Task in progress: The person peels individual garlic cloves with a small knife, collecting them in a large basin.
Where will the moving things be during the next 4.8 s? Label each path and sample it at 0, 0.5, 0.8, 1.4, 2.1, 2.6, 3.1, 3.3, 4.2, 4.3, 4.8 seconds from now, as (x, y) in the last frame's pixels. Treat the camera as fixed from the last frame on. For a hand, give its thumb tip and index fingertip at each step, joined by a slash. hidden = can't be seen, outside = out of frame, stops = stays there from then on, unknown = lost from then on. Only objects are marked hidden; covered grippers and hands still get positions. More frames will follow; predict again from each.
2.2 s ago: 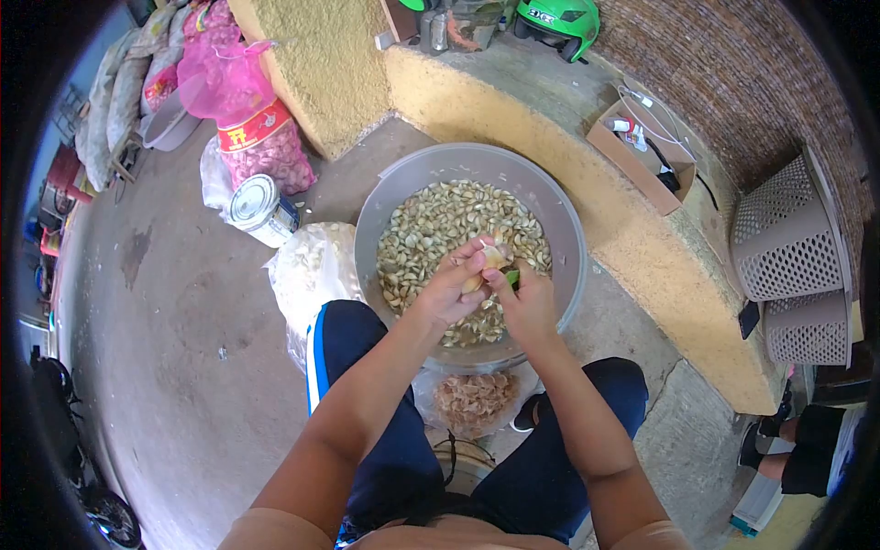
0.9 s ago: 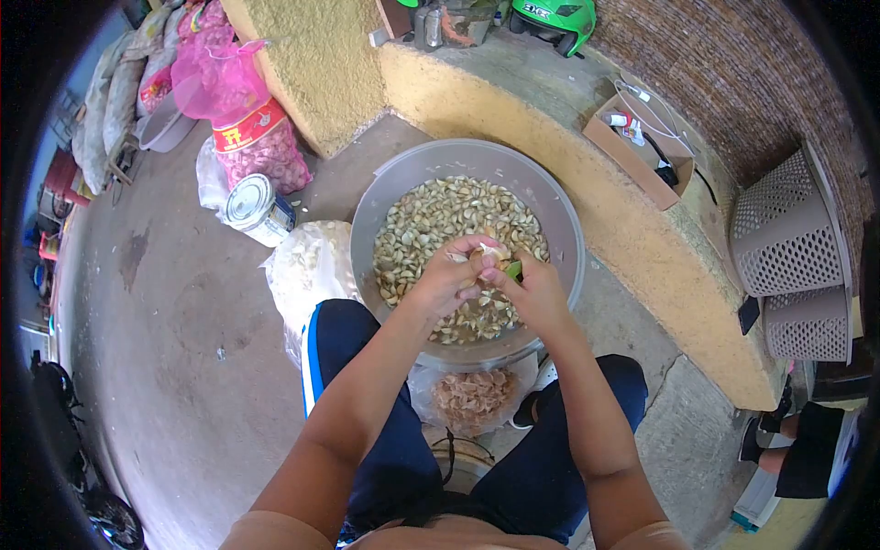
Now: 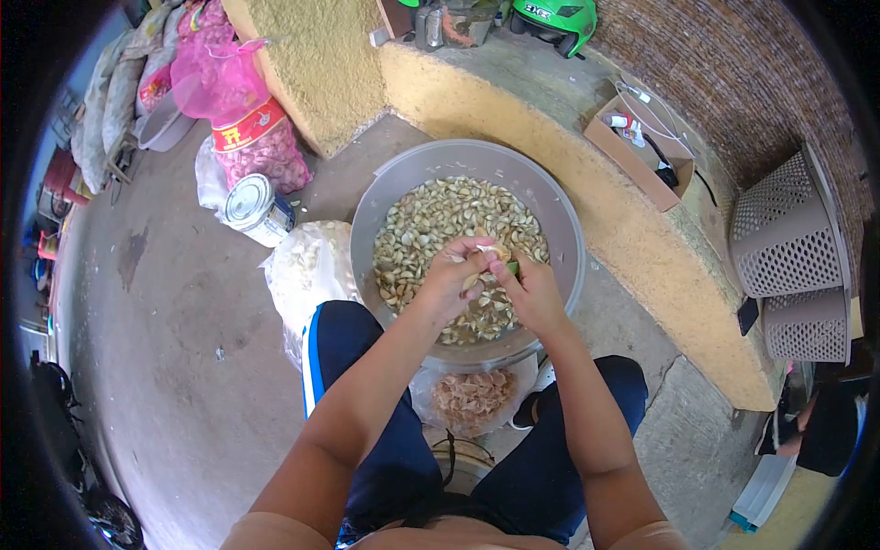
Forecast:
small yellow-green knife: (513, 267) (511, 288) (175, 490) (96, 492) (532, 277) (527, 272) (518, 281) (525, 275) (530, 285) (539, 293) (533, 276)
plump garlic clove: (492, 253) (478, 240) (479, 238) (481, 239) (498, 252) (501, 255) (496, 252) (502, 252) (489, 248) (486, 245) (500, 254)
tan unpeeled garlic clove: (469, 282) (454, 266) (458, 268) (459, 266) hidden hidden (470, 277) (472, 278) (470, 276) (471, 273) (478, 284)
left hand: (488, 253)/(486, 243) (464, 237)/(463, 225) (470, 238)/(468, 228) (472, 238)/(470, 229) (494, 253)/(489, 243) (495, 262)/(490, 253) (486, 249)/(480, 246) (493, 251)/(493, 243) (477, 239)/(487, 250) (473, 236)/(487, 245) (490, 247)/(504, 246)
right hand: (494, 263)/(505, 272) (474, 315)/(491, 230) unknown

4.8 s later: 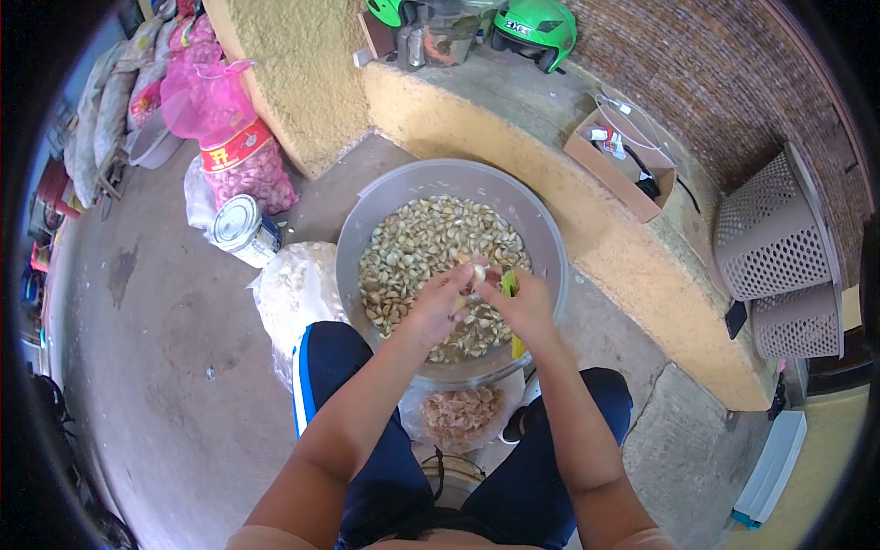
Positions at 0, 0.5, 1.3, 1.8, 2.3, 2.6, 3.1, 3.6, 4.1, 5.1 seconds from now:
small yellow-green knife: (512, 294) (494, 285) (508, 283) (508, 287) (508, 290) (514, 316) (521, 311) (516, 310) (531, 308) (514, 299)
plump garlic clove: (478, 274) (476, 271) (478, 269) (485, 275) (484, 279) (488, 275) (491, 271) (488, 285) (495, 311) (478, 288)
slender garlic clove: hidden hidden hidden (468, 262) (468, 264) (468, 264) (468, 264) (468, 264) (482, 278) (460, 264)
left hand: (468, 267)/(483, 265) (472, 272)/(479, 278) (465, 264)/(479, 272) (475, 272)/(484, 280) (473, 272)/(482, 286) (472, 276)/(482, 288) (468, 262)/(476, 279) (481, 280)/(483, 292) (495, 315)/(498, 304) (475, 301)/(481, 279)
right hand: (483, 286)/(495, 284) (483, 283)/(493, 268) (490, 279)/(500, 276) (498, 289)/(506, 281) (490, 291)/(498, 293) (504, 280)/(506, 291) (504, 281)/(507, 289) (496, 288)/(497, 297) (512, 277)/(514, 286) (491, 282)/(490, 280)

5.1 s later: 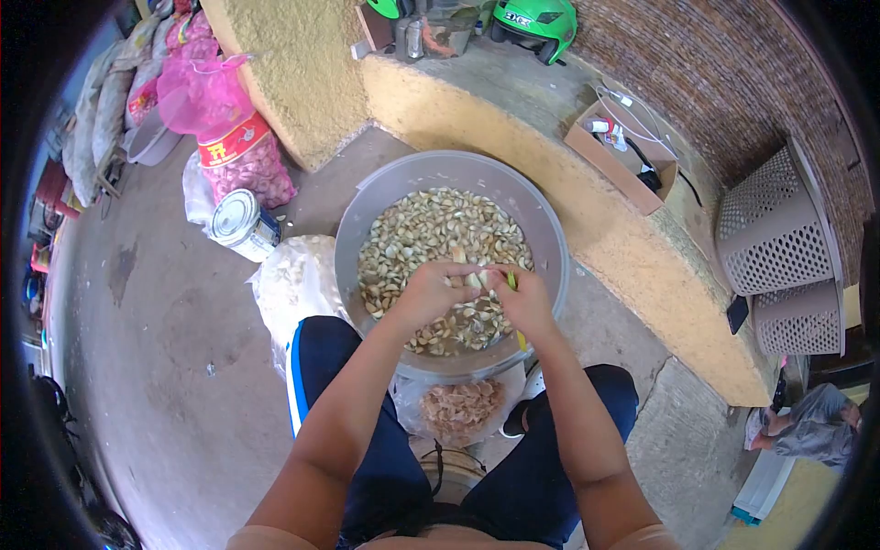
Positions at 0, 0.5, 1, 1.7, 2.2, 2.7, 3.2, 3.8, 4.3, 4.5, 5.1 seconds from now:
small yellow-green knife: (514, 291) (474, 346) (423, 379) (352, 373) (436, 347) (540, 341) (545, 341) (526, 334) (537, 349) (537, 347) (543, 343)
plump garlic clove: (477, 280) (464, 309) hidden hidden hidden hidden hidden hidden hidden hidden hidden
slender garlic clove: (459, 256) (458, 279) (408, 306) (362, 364) (384, 325) (501, 314) (516, 310) (502, 316) (511, 311) (512, 307) (514, 319)
left hand: (474, 294)/(481, 271) (460, 323)/(469, 299) (416, 357)/(425, 332) (363, 414)/(370, 395) (395, 376)/(400, 361) (471, 320)/(471, 322) (502, 313)/(498, 306) (490, 321)/(482, 318) (498, 320)/(490, 317) (497, 323)/(491, 319) (476, 298)/(473, 294)
right hand: (490, 275)/(490, 272) (473, 294)/(459, 302) (411, 329)/(400, 332) (310, 340)/(312, 338) (414, 296)/(397, 299) (513, 322)/(505, 309) (526, 326)/(530, 307) (508, 330)/(510, 311) (520, 312)/(509, 304) (511, 318)/(509, 310) (510, 334)/(509, 311)

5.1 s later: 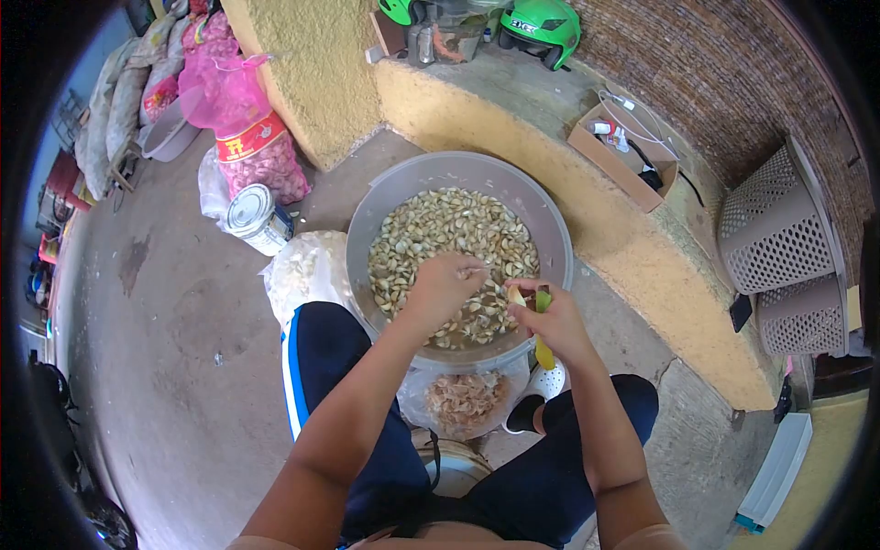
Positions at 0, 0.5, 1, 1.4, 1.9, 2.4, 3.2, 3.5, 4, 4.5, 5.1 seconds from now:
small yellow-green knife: (543, 319) (542, 312) (530, 308) (536, 306) (539, 310) (537, 305) (531, 313) (530, 315) (529, 315) (519, 323) (534, 302)
slender garlic clove: (516, 296) (515, 293) (508, 296) (513, 292) (512, 289) (515, 277) (504, 318) (502, 320) (502, 320) (503, 284) (510, 308)
tan unpeeled garlic clove: hidden hidden hidden hidden hidden hidden (470, 325) (469, 325) (470, 324) (471, 302) (476, 320)
left hand: (480, 276)/(477, 274) (501, 290)/(501, 281) (496, 289)/(492, 284) (500, 289)/(497, 283) (500, 279)/(496, 279) (506, 279)/(511, 283) (506, 311)/(503, 315) (505, 313)/(501, 316) (505, 312)/(501, 317) (498, 278)/(502, 286) (508, 303)/(511, 308)
right hand: (511, 309)/(511, 289) (510, 306)/(512, 290) (506, 309)/(509, 290) (512, 306)/(514, 287) (511, 301)/(510, 290) (515, 293)/(517, 267) (516, 321)/(525, 316) (514, 323)/(523, 317) (514, 320)/(524, 318) (503, 326)/(518, 320) (517, 308)/(524, 304)

